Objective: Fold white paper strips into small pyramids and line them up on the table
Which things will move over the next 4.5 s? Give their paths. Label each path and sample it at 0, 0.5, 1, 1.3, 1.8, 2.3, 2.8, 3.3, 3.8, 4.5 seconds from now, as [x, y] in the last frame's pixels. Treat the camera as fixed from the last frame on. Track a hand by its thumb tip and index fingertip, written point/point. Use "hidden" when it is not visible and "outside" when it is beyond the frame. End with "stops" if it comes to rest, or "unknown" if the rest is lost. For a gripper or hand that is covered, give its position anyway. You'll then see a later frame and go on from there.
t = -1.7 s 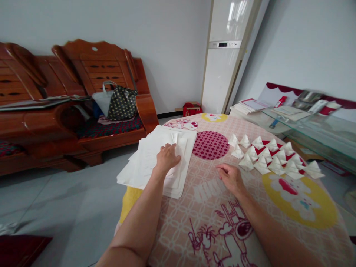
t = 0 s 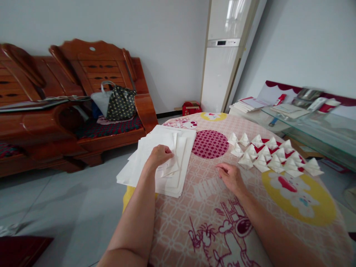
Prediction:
white printed paper sheet: [167, 162] [193, 154] [212, 165] [210, 166] [215, 166] [220, 171] [220, 173] [223, 172] [219, 171] [218, 174]
left hand: [171, 155]/[170, 157] [188, 140]/[183, 144] [193, 147]/[188, 150] [191, 144]/[188, 148] [201, 152]/[198, 134] [204, 156]/[209, 145] [204, 171]/[210, 167] [207, 184]/[211, 175] [203, 168]/[201, 172] [200, 171]/[199, 174]
right hand: [219, 169]/[214, 169] [217, 168]/[214, 165] [221, 167]/[218, 157] [232, 163]/[228, 155] [234, 162]/[232, 154] [235, 162]/[230, 155] [236, 176]/[228, 169] [240, 187]/[236, 183] [234, 180]/[230, 170] [236, 184]/[230, 172]

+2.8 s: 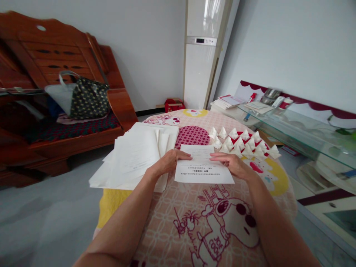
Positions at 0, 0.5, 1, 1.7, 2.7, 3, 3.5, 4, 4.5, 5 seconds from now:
left hand: [187, 164]/[193, 160] [190, 175]/[193, 168] [186, 162]/[184, 167] [183, 165]/[183, 168] [183, 163]/[182, 169] [183, 162]/[182, 169] [183, 162]/[181, 168] [183, 162]/[181, 168] [182, 161]/[179, 161] [187, 164]/[198, 161]
right hand: [216, 166]/[209, 161] [219, 175]/[216, 173] [215, 170]/[211, 161] [216, 173]/[212, 163] [216, 170]/[213, 161] stops

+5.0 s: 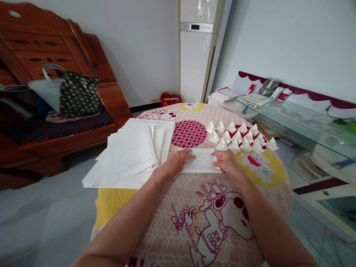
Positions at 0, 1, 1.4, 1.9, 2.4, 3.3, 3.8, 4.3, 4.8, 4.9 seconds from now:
left hand: [184, 160]/[195, 157] [192, 171]/[199, 160] [193, 172]/[199, 160] [193, 172]/[199, 159] [192, 172]/[199, 159] [189, 175]/[195, 156] [176, 173]/[189, 156] [190, 170]/[199, 162] [189, 168]/[198, 164] [189, 167]/[198, 163]
right hand: [213, 165]/[210, 156] [205, 168]/[204, 169] [199, 173]/[198, 174] [214, 174]/[212, 174] [213, 168]/[215, 169] [203, 173]/[204, 172] [204, 174]/[204, 172] [203, 174]/[204, 172] [193, 175]/[191, 175] [193, 176]/[189, 176]

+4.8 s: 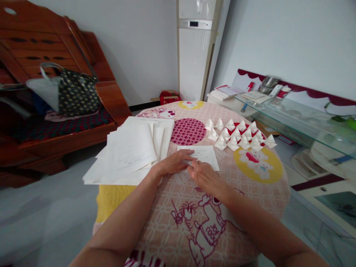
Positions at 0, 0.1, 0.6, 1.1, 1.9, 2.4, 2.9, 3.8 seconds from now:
white printed paper sheet: [200, 156] [200, 157] [200, 157] [188, 158] [199, 171] [200, 160] [198, 157] [198, 158]
left hand: [188, 165]/[197, 161] [189, 164]/[197, 160] [189, 156]/[195, 154] [181, 138]/[184, 142] [192, 169]/[202, 167] [191, 151]/[193, 163] [190, 157]/[184, 161] [184, 156]/[182, 147]
right hand: [192, 172]/[190, 172] [192, 173]/[189, 173] [189, 172]/[188, 172] [200, 167]/[197, 172] [214, 173]/[212, 176] [215, 166]/[217, 169] [211, 160]/[211, 160] [211, 159]/[208, 156]

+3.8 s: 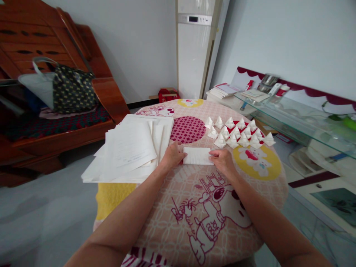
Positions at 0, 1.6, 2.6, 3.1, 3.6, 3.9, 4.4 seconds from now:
left hand: [184, 154]/[182, 145] [184, 154]/[182, 143] [186, 154]/[196, 152] [195, 159]/[201, 156] stops
right hand: [211, 157]/[207, 154] [211, 157]/[208, 153] [211, 157]/[208, 153] [211, 157]/[208, 154] [205, 162]/[201, 163] [201, 163]/[200, 164] [213, 165]/[212, 166]

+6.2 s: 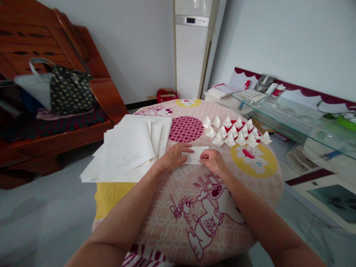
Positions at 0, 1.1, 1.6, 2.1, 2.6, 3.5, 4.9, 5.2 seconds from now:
white printed paper sheet: [195, 155] [198, 155] [199, 154] [199, 151] [199, 144] [198, 143] [203, 149] [201, 153]
left hand: [183, 156]/[193, 152] [186, 162]/[195, 152] [186, 161]/[194, 149] [188, 155]/[193, 142] [191, 149]/[196, 138] [194, 151]/[203, 142] [190, 158]/[199, 157] [189, 160]/[196, 162]
right hand: [201, 161]/[201, 161] [209, 156]/[212, 160] [208, 154]/[211, 155] [207, 151]/[209, 153] [209, 149]/[209, 153] [207, 150]/[207, 155] [208, 153]/[208, 141] [209, 157]/[206, 143]

